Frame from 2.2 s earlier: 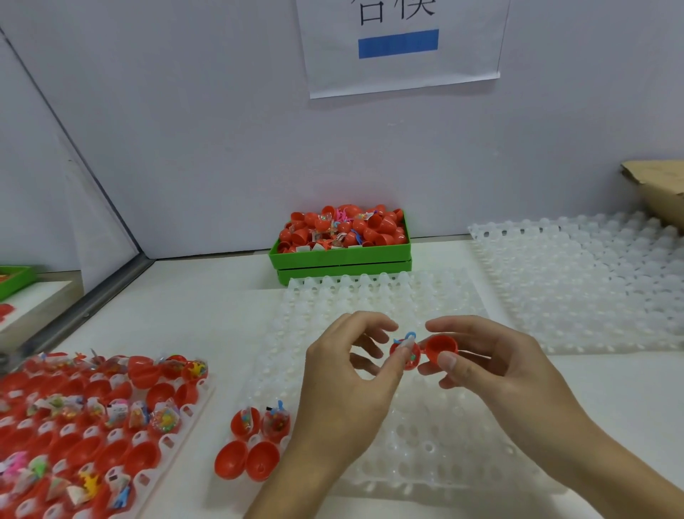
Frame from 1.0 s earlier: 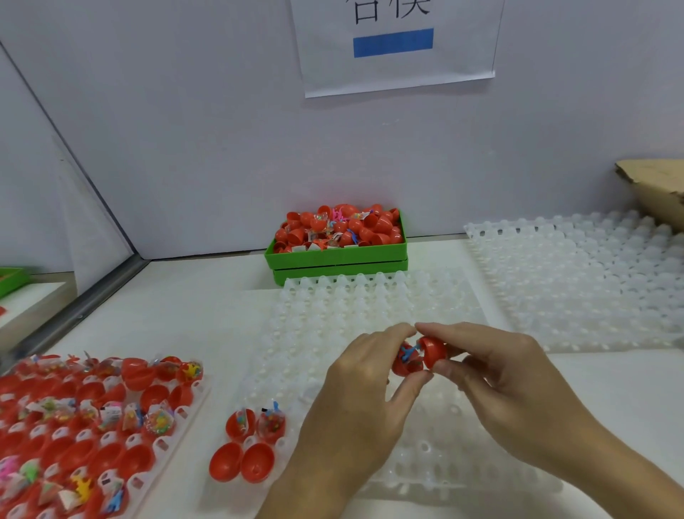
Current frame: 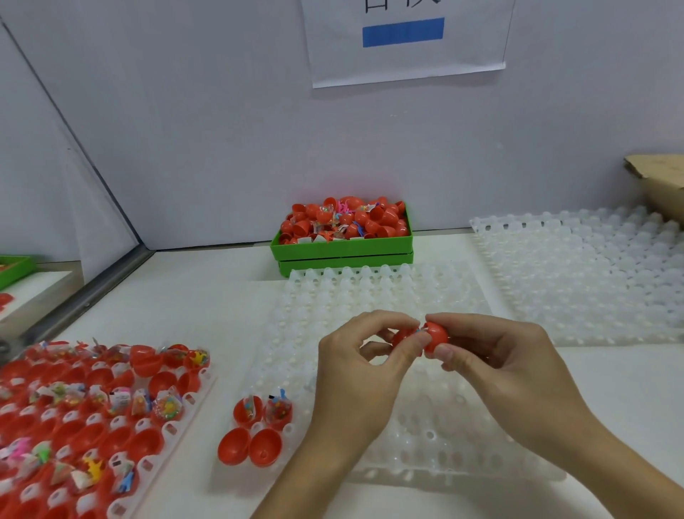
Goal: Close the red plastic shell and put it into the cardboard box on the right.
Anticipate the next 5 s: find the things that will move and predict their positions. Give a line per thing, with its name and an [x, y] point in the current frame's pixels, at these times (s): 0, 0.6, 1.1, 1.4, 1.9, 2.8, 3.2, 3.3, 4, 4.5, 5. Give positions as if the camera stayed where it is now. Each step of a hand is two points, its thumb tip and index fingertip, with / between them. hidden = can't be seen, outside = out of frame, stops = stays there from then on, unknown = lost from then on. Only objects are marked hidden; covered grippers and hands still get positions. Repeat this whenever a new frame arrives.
red plastic egg shell with toy: [421, 339] [431, 336] [424, 336] [423, 338] [424, 340] [430, 347] [428, 349] [426, 350] [435, 337] [430, 346] [447, 332]
left hand: [424, 334]/[424, 327] [421, 339]/[430, 318] [425, 338]/[426, 310] [433, 356]/[431, 323] [436, 358]/[435, 321] [436, 363]/[440, 328] [434, 364]/[438, 332] [431, 365]/[436, 334] [433, 332]/[429, 305] [424, 336]/[446, 325] [435, 338]/[434, 326]
right hand: [433, 351]/[425, 322] [437, 346]/[431, 317] [432, 351]/[425, 320] [433, 350]/[426, 320] [433, 350]/[421, 325] [454, 352]/[423, 334] [456, 352]/[422, 336] [456, 352]/[423, 332] [440, 344]/[421, 314] [425, 349]/[409, 327] [422, 362]/[433, 312]

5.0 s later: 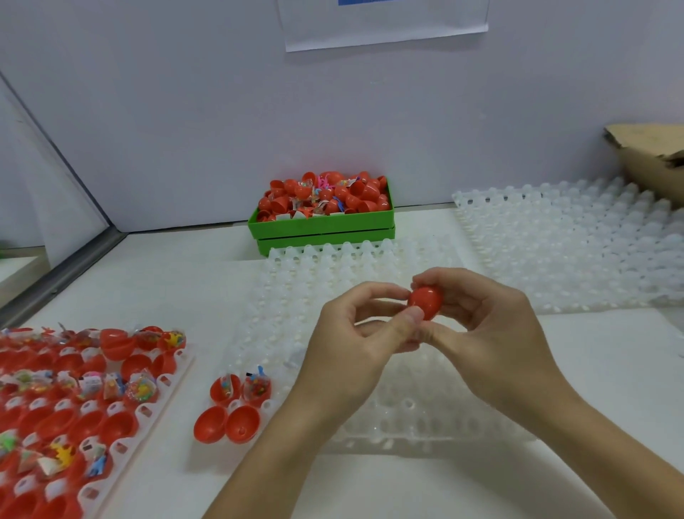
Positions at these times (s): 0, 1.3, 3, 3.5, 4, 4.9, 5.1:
red plastic egg shell with toy: [425, 302] [406, 293] [507, 250] hidden hidden hidden hidden
left hand: [413, 309]/[413, 296] [400, 290]/[396, 276] [403, 330]/[399, 324] unknown
right hand: [400, 332]/[411, 282] [421, 295]/[395, 299] [509, 253]/[496, 251] unknown

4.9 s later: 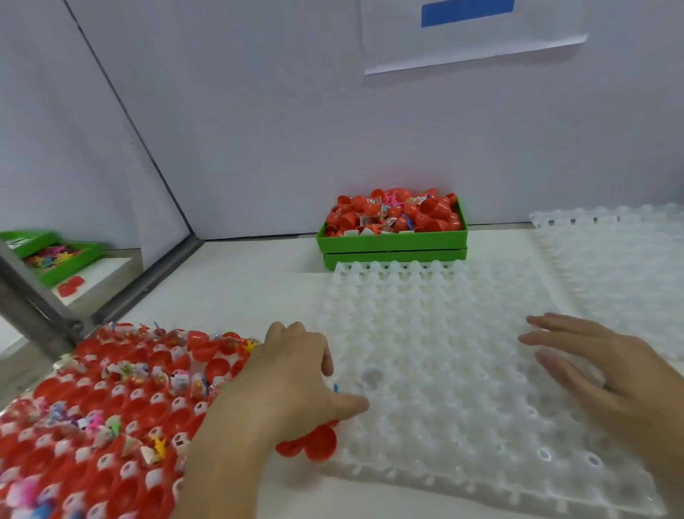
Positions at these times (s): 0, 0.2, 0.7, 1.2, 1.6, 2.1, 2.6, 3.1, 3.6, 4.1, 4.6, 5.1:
red plastic egg shell with blue toy: [322, 437] [322, 437] [327, 413] [408, 361] [486, 388] [495, 351] [503, 346] [507, 346] [513, 345] [510, 343] [510, 359] [509, 362]
left hand: [373, 395]/[338, 367] [371, 412]/[340, 384] [360, 377]/[342, 376] [433, 364]/[433, 316] [528, 396]/[517, 308] [496, 371]/[487, 320] [494, 353]/[508, 338] [501, 349]/[509, 336] [516, 356]/[508, 327] [519, 353]/[503, 315] [508, 374]/[512, 355] [501, 368]/[525, 351]
right hand: [540, 352]/[517, 343] [534, 350]/[514, 342] [542, 357]/[512, 342] [531, 351]/[514, 328] [480, 396]/[474, 369] [498, 374]/[508, 341] [504, 369]/[510, 337] [506, 367]/[505, 335] [507, 367]/[516, 324] [514, 363]/[498, 341] [509, 373]/[511, 337] [502, 377]/[507, 349]

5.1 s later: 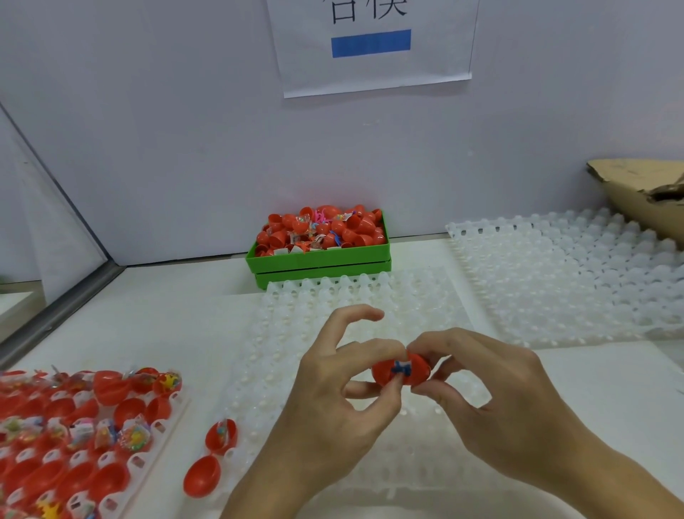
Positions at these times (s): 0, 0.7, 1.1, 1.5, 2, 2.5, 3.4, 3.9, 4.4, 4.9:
red plastic egg shell with blue toy: [402, 370] [402, 365] [405, 363] [405, 363] [405, 365] [414, 355] [407, 365] [412, 356] stops
left hand: [405, 374]/[421, 357] [404, 374]/[408, 333] [411, 383]/[412, 344] [418, 379]/[408, 356] [409, 376]/[413, 358] [425, 382]/[414, 330] [421, 384]/[412, 368] [420, 383]/[415, 334] [429, 387]/[415, 336] [412, 379]/[414, 337]
right hand: [410, 383]/[407, 357] [419, 374]/[410, 350] [418, 374]/[409, 353] [419, 373]/[408, 352] [423, 370]/[408, 348] [425, 369]/[416, 343] [420, 373]/[413, 352] [421, 369]/[418, 346] [415, 370]/[409, 341] [417, 371]/[411, 345]

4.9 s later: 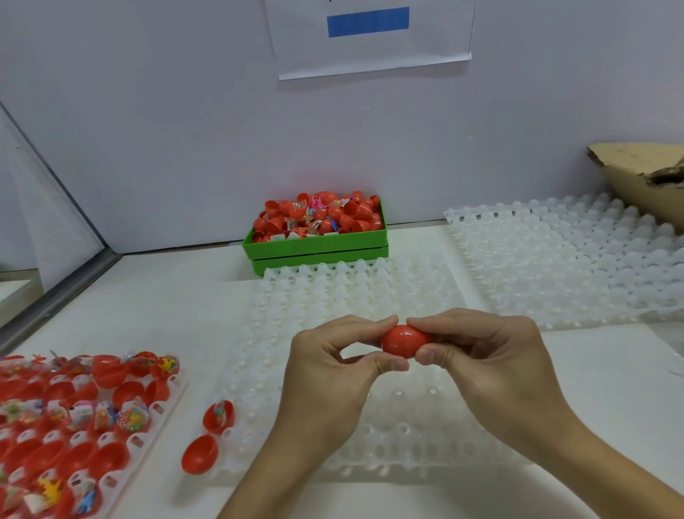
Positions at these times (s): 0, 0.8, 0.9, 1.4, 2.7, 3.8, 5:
red plastic egg shell with blue toy: [405, 341] [416, 337] [412, 334] [412, 345] [405, 340] [389, 311] [411, 315]
left hand: [407, 360]/[408, 317] [436, 364]/[411, 318] [437, 355]/[408, 303] [431, 340]/[427, 315] [418, 351]/[409, 322] [384, 315]/[390, 311] [417, 327]/[405, 293]
right hand: [412, 352]/[406, 325] [402, 354]/[396, 315] [407, 355]/[392, 316] [403, 362]/[388, 327] [407, 340]/[403, 322] [409, 340]/[409, 308] [417, 329]/[405, 308]

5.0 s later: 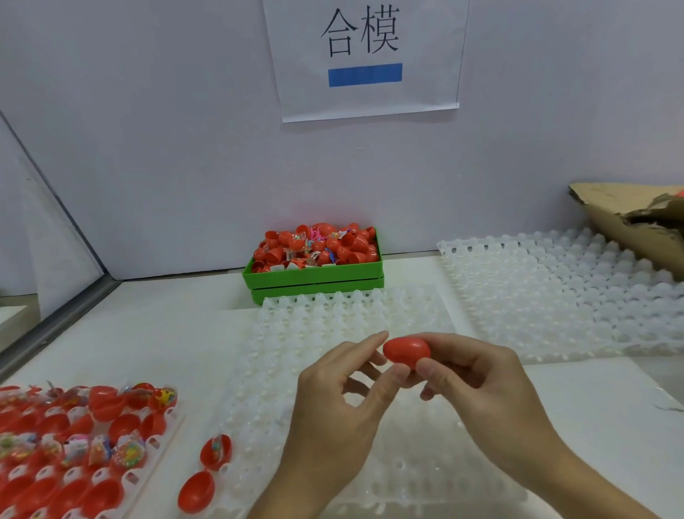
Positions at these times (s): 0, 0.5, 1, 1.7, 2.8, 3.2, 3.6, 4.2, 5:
red plastic egg shell with wrapped toy: [207, 471] [207, 471] [207, 471] [207, 471] [211, 485] [309, 397] [376, 373] [387, 371] [325, 345]

